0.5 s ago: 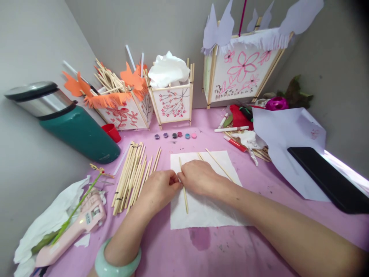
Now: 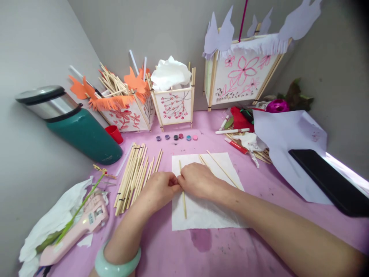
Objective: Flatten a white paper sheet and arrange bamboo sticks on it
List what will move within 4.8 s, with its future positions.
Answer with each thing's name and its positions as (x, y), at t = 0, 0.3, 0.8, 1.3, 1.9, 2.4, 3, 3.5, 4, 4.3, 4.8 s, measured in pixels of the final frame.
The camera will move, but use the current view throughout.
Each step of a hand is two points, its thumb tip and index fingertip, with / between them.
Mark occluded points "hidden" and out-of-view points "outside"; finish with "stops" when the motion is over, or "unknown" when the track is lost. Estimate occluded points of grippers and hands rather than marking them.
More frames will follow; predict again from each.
bamboo stick: hidden hidden hidden (212, 180) (212, 180) (214, 180) (216, 178) (202, 184) (203, 184) (210, 176) (210, 169)
bamboo stick: hidden hidden hidden (217, 179) (217, 180) (218, 179) (220, 179) (228, 175) (236, 172) stops
left hand: (179, 186)/(178, 189) (180, 186)/(177, 189) (181, 187)/(177, 190) (183, 187)/(179, 179) (182, 186)/(180, 173) (182, 187)/(180, 174) (182, 186)/(180, 174) (183, 186)/(180, 174) (182, 186)/(180, 174) stops
right hand: (182, 178)/(186, 184) (182, 177)/(185, 182) (182, 178)/(186, 184) (208, 155)/(215, 162) (211, 164)/(213, 170) (216, 164)/(215, 167) (218, 168)/(215, 169) (223, 165)/(224, 168) (200, 178)/(204, 177) (207, 167)/(210, 171) (212, 166)/(211, 170)

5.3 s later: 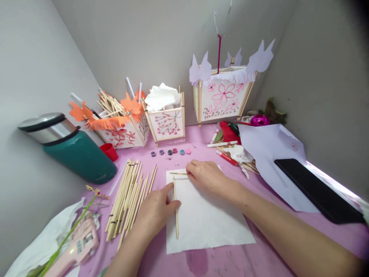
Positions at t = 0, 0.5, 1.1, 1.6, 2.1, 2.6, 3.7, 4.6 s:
bamboo stick: (191, 175) (184, 176) (184, 173) (185, 168) (199, 155) (204, 159) (192, 173) (193, 174)
right hand: (191, 172)/(191, 175) (185, 174)/(186, 177) (186, 172)/(183, 174) (189, 168)/(186, 170) (199, 156)/(200, 157) (203, 157)/(200, 158) (193, 171)/(193, 174) (193, 171)/(195, 175)

